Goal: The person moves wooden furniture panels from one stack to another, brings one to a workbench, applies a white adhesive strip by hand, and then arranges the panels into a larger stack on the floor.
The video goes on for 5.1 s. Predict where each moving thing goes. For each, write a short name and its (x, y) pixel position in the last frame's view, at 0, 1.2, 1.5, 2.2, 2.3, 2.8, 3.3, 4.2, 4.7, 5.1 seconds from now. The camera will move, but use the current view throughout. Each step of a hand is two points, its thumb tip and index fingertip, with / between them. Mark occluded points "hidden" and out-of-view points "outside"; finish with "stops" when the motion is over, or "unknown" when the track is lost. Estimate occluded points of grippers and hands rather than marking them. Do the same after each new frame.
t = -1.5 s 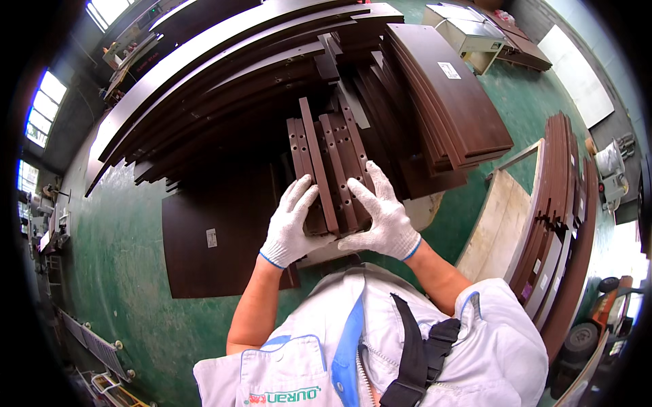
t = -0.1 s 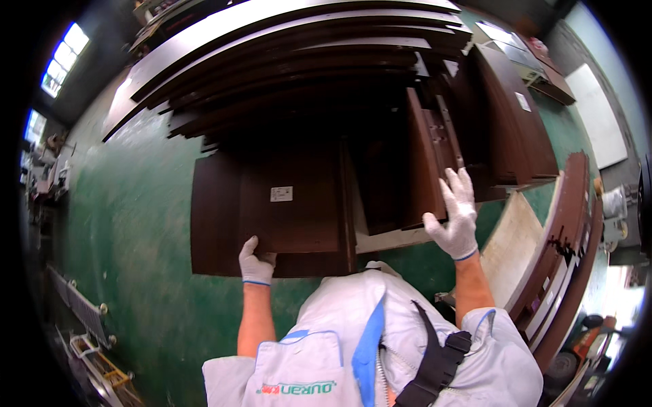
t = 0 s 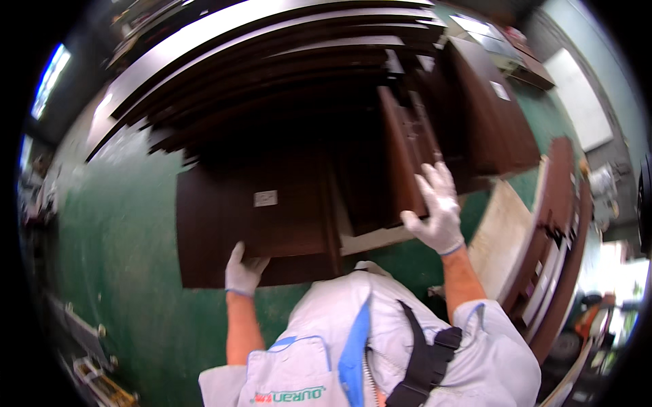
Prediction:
large brown labelled panels: (277, 209) (303, 220) (303, 220) (303, 220) (303, 220) hidden hidden hidden hidden hidden
notched brown panel with white label: (423, 142) (411, 211) (427, 245) (322, 245) (301, 227) (274, 207) stops
bunch of small notched brown panels: (413, 140) (422, 189) (422, 189) (422, 189) (422, 189) (422, 189) (428, 182) (432, 260) (395, 353) (427, 337)
notched brown panel with white label: (398, 153) (381, 188) (388, 187) (394, 180) (395, 179) (388, 177) (388, 177) (376, 176) (350, 183) (328, 226)
plain notched brown panel: (426, 127) (410, 115) (424, 117) (427, 145) (427, 149) (429, 168) (430, 159) (415, 164) (385, 178) (403, 164)
left hand: (239, 243)/(249, 243) (378, 170)/(431, 154) (391, 166)/(445, 155) (390, 147)/(437, 152) (385, 150)/(434, 156) (395, 148)/(432, 158) (379, 157)/(432, 150) (375, 145)/(427, 143) (339, 166)/(365, 167) (352, 230)/(366, 214)
right hand: (409, 213)/(420, 178) (418, 242)/(426, 232) (434, 263)/(442, 266) (332, 293)/(340, 287) (285, 265)/(292, 256) (353, 231)/(351, 228) (407, 216)/(437, 195) (418, 309)/(445, 294) (397, 380)/(413, 378) (440, 379)/(450, 372)

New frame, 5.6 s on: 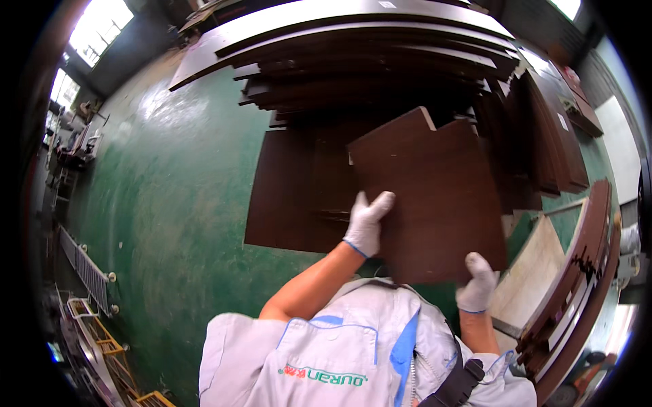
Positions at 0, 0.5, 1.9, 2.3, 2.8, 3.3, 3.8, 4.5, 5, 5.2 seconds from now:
bunch of small notched brown panels: (428, 198) (275, 180) (298, 175) (296, 172) (288, 165) (288, 165) (289, 169) (283, 183) (442, 264) (489, 295)
notched brown panel with white label: (390, 192) (364, 172) (379, 184) (378, 180) (377, 174) (376, 175) (378, 178) (372, 204) (478, 308) (491, 347)
left hand: (392, 195)/(386, 186) (247, 165)/(254, 168) (297, 136)/(289, 125) (288, 141)/(275, 123) (273, 226)/(268, 185) (277, 227)/(253, 186) (261, 175)/(261, 177) (260, 175)/(266, 183) (390, 212)/(384, 217) (455, 243)/(446, 242)
right hand: (468, 259)/(477, 238) (304, 222)/(314, 223) (403, 241)/(411, 199) (401, 233)/(423, 201) (408, 216)/(434, 201) (408, 199)/(434, 182) (420, 200)/(424, 216) (406, 215)/(413, 226) (492, 341)/(479, 342) (495, 375)/(486, 372)

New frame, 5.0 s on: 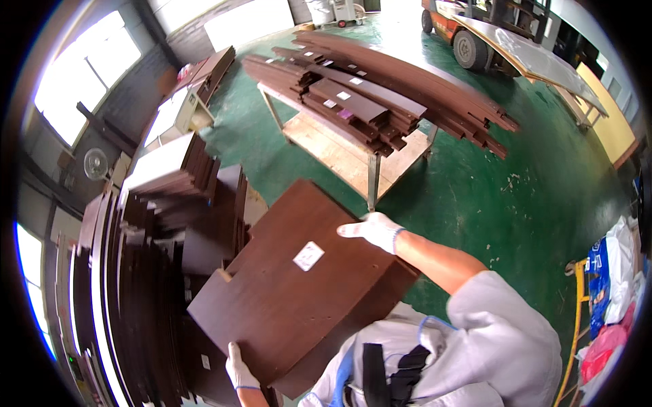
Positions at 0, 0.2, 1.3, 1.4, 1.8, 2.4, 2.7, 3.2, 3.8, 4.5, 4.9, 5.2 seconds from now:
bunch of small notched brown panels: (242, 324) (270, 268) (213, 333) (213, 339) (203, 326) stops
notched brown panel with white label: (308, 254) (355, 221) (218, 267) (215, 276) (199, 270) stops
wide brown plank with white label: (346, 98) (346, 98) (346, 98) (346, 98) (346, 98) (342, 100) (342, 97) (313, 164) (251, 296) (253, 298) (253, 294) (246, 295)
left hand: (230, 345)/(242, 343) (249, 289)/(256, 290) (225, 367)/(236, 374) (226, 365)/(233, 378) (220, 338)/(211, 351) (334, 148)/(324, 138) (355, 149)/(348, 150) (296, 190)/(297, 191) (274, 329)/(280, 322) (280, 359)/(290, 362) (277, 357)/(288, 356) (273, 311)/(279, 313)
right hand: (339, 232)/(354, 235) (393, 201)/(397, 206) (221, 239)/(234, 232) (219, 246)/(227, 231) (291, 209)/(285, 190) (365, 135)/(375, 110) (364, 132)/(377, 110) (372, 161)/(345, 146) (271, 236)/(242, 249) (279, 242)/(260, 228) (273, 245)/(260, 236) (321, 197)/(320, 186)

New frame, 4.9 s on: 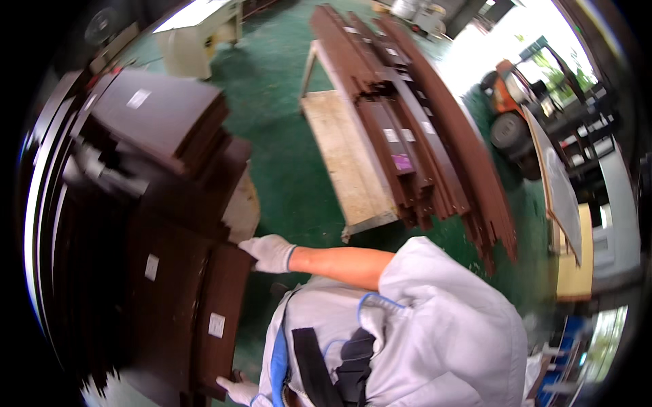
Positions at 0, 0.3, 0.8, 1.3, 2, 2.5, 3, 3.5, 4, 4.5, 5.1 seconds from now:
wide brown plank with white label: (217, 321) (208, 319) (208, 319) (208, 319) (208, 319) (208, 319) (208, 319) (208, 319) (220, 326) (286, 261) (448, 164)
bundle of narrow brown planks: (407, 137) (407, 137) (418, 138) (421, 126) (423, 140) (452, 171) (420, 142) (281, 289) outside (228, 364) (242, 271)
left hand: (218, 374)/(225, 372) (225, 329)/(229, 328) (336, 209)/(329, 208) (376, 162)/(370, 164) (375, 163)/(368, 160) (382, 159)/(371, 151) (415, 195)/(408, 182) (292, 286)/(274, 266) outside (207, 382)/(188, 386) (187, 292)/(189, 265)
right hand: (255, 269)/(243, 248) (330, 238)/(332, 221) (406, 204)/(406, 206) (398, 203)/(424, 190) (398, 212)/(420, 194) (427, 254)/(437, 238) (424, 227)/(422, 195) (359, 266)/(319, 243) (249, 269)/(251, 255) (342, 218)/(337, 220) (463, 209)/(457, 207)

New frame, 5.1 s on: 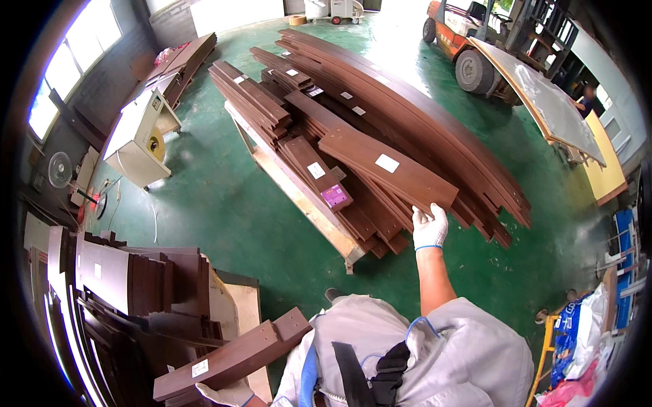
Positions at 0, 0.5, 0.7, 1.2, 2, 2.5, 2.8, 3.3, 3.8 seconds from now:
bunch of small notched brown panels: outside outside outside outside outside outside outside outside (253, 384)
notched brown panel with white label: (173, 356) (173, 356) (173, 356) (173, 356) (173, 356) (183, 369) (193, 371) (210, 376) (297, 317)
wide brown plank with white label: (387, 165) (365, 148) stops
bundle of narrow brown planks: (229, 358) (242, 365) (238, 369) (252, 399) (247, 395) (250, 397) (264, 399) (286, 405) (341, 375)
left hand: (194, 386)/(194, 364) (214, 398)/(211, 376) (226, 398)/(219, 376) outside outside outside outside outside outside/(253, 395)
right hand: (434, 202)/(429, 201) (364, 213)/(359, 220) (291, 295)/(290, 301) (235, 330)/(228, 328) (219, 337)/(222, 311) (205, 333)/(211, 310) (209, 335)/(221, 326) (230, 347)/(237, 329) (336, 298)/(340, 276)

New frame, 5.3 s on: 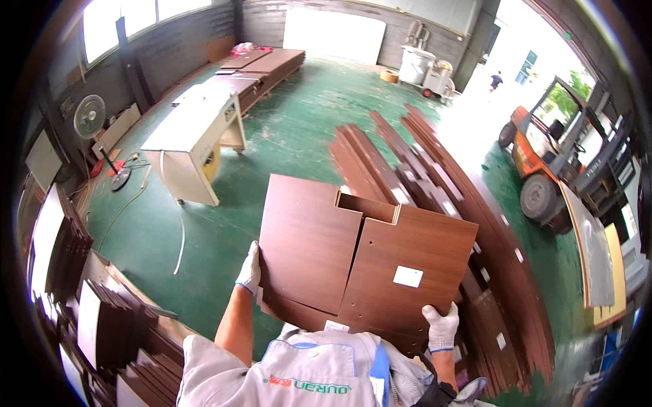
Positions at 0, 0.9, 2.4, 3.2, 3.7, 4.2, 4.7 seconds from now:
bunch of small notched brown panels: (306, 244) (182, 174) (192, 132) (184, 130) (184, 133) (181, 140) (180, 143)
notched brown panel with white label: (407, 273) (235, 148) (223, 130) (216, 135) (214, 138) (212, 140) (213, 144)
bundle of narrow brown planks: (336, 327) (223, 190) (190, 148) (184, 147) (184, 148) (182, 155) (182, 159)
left hand: (251, 244)/(264, 245) (157, 194)/(168, 204) (176, 134)/(169, 139) (202, 155)/(199, 162) (204, 156)/(202, 168) (203, 156)/(208, 165) (204, 160)/(208, 171)
right hand: (423, 307)/(439, 296) (252, 140)/(263, 143) (227, 136)/(240, 145) (228, 119)/(237, 122) (226, 119)/(236, 126) unknown

